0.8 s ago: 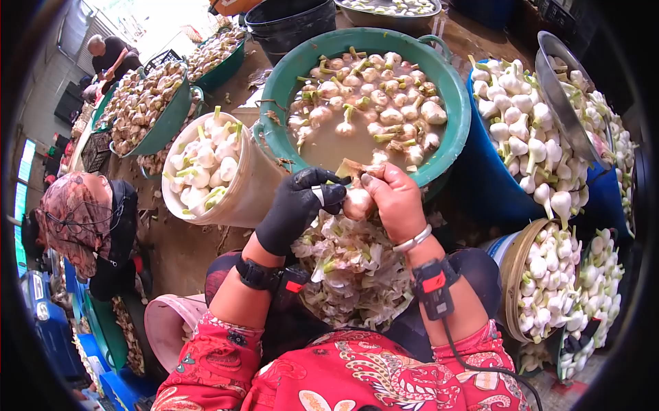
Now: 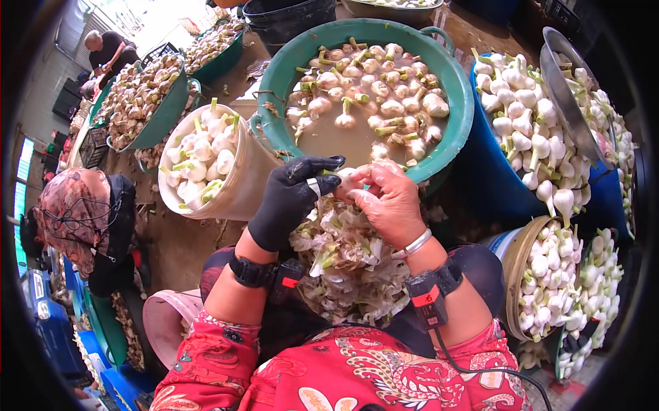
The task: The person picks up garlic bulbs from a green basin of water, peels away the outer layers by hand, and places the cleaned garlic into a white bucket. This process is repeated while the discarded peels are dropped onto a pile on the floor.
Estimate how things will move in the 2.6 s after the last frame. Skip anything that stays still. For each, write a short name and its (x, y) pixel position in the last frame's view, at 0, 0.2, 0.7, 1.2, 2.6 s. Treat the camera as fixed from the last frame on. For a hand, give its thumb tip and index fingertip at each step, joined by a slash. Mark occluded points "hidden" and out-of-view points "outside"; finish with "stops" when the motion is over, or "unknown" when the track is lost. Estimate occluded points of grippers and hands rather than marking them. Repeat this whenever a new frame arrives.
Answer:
garlic bulb with stem: (347, 184) (351, 186) (338, 182) (326, 186) (334, 162)
left hand: (334, 181)/(337, 163) (343, 187)/(346, 169) (325, 173)/(324, 162) (310, 164)/(316, 158) (313, 176)/(312, 155)
right hand: (360, 192)/(359, 181) (363, 191)/(361, 187) (359, 212)/(365, 211) (328, 200)/(340, 175) (369, 167)/(372, 161)

